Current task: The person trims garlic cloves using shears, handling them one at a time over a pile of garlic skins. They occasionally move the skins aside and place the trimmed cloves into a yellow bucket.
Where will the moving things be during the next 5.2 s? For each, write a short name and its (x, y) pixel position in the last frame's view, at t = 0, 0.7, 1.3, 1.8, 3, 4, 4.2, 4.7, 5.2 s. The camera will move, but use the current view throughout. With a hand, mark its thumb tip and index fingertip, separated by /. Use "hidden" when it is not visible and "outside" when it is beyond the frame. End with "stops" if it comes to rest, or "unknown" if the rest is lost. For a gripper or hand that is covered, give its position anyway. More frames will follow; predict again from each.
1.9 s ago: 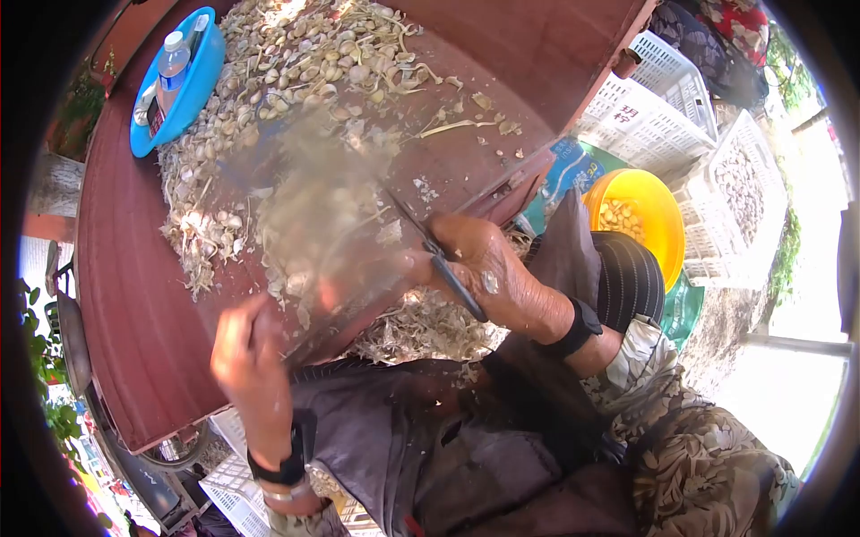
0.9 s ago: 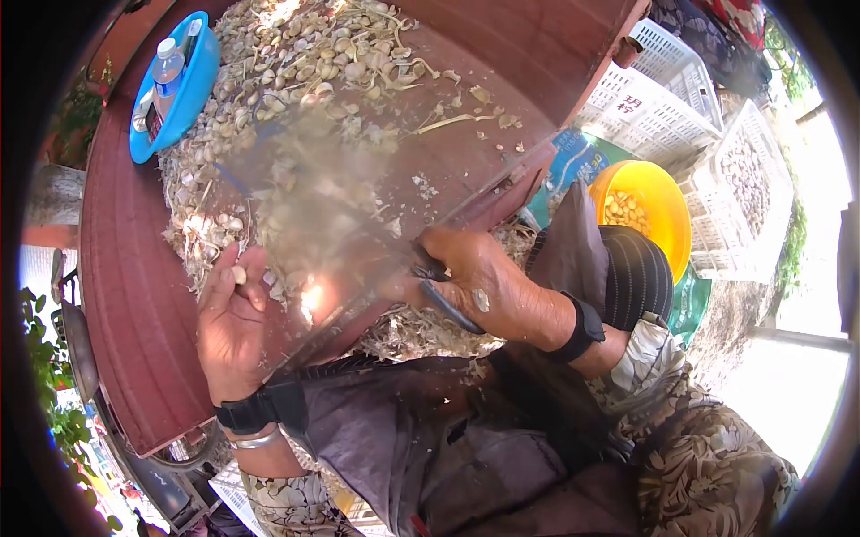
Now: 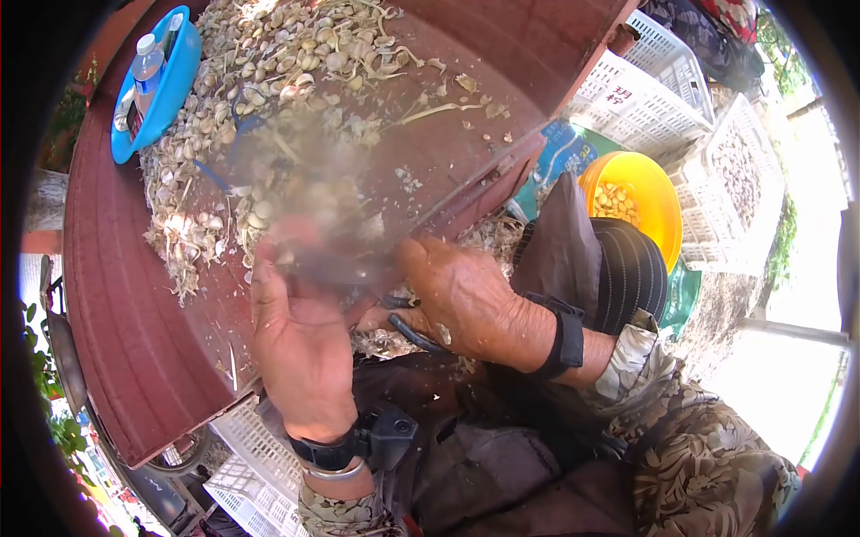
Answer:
dark metal shears: (365, 282) (372, 289) (397, 250) (372, 277) (370, 242) (406, 228) (395, 248) (368, 261) (395, 275)
round white garlic clove: hidden hidden hidden (287, 255) (377, 222) hidden hidden hidden hidden
pale garlic clove: hidden hidden hidden hidden hidden (245, 204) (234, 206) (272, 226) (298, 242)
left hand: (255, 268)/(272, 229) (278, 265)/(278, 235) (258, 209)/(258, 197) (292, 275)/(289, 243) (375, 206)/(413, 154) (251, 205)/(249, 193) (233, 211)/(232, 192) (269, 238)/(262, 212) (300, 256)/(293, 232)
right hand: (397, 311)/(417, 264) (371, 310)/(394, 302) (385, 279)/(407, 265) (380, 314)/(412, 266) (394, 282)/(410, 275) (401, 255)/(425, 239) (397, 274)/(417, 250) (369, 299)/(409, 255) (375, 288)/(399, 295)

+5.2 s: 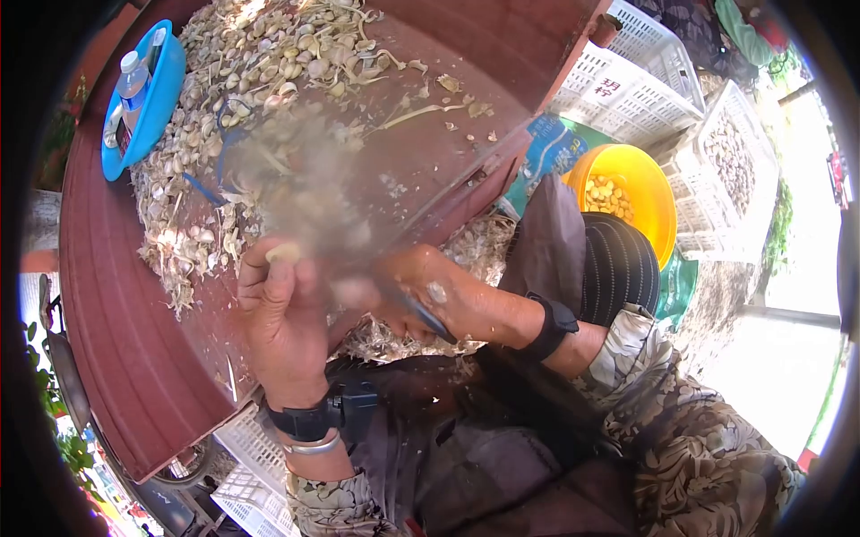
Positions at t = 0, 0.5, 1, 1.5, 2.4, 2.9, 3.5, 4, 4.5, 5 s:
dark metal shears: (380, 282) (662, 219) (643, 212) (379, 403) (429, 389) (419, 333) (444, 297) (444, 306) (407, 355) (403, 403)
small garlic clove: hidden hidden hidden (284, 383) (234, 469) hidden hidden hidden hidden hidden
papery white garlic clove: hidden hidden hidden hidden hidden hidden hidden (263, 219) (322, 322) (303, 353)
left hand: (286, 268)/(278, 244) (256, 310)/(256, 292) (267, 256)/(262, 239) (286, 406)/(273, 367) (245, 475)/(229, 462) (259, 311)/(257, 293) (294, 235)/(297, 220) (262, 213)/(265, 207) (318, 341)/(306, 325) (288, 370)/(290, 352)
right hand: (360, 297)/(387, 301) (610, 213)/(591, 232) (591, 268)/(612, 242) (400, 431)/(424, 384) (428, 412)/(424, 434) (410, 364)/(427, 382) (433, 316)/(445, 352) (428, 333)/(451, 349) (403, 388)/(445, 346) (395, 428)/(426, 440)

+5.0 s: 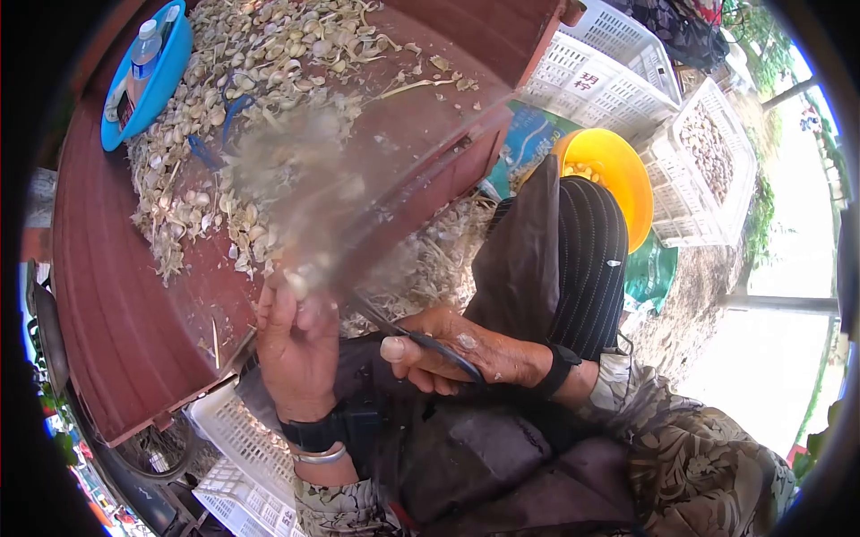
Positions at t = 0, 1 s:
left hand: (279, 298)/(282, 282) (226, 395)/(224, 379)
right hand: (386, 347)/(416, 376) (395, 340)/(425, 340)

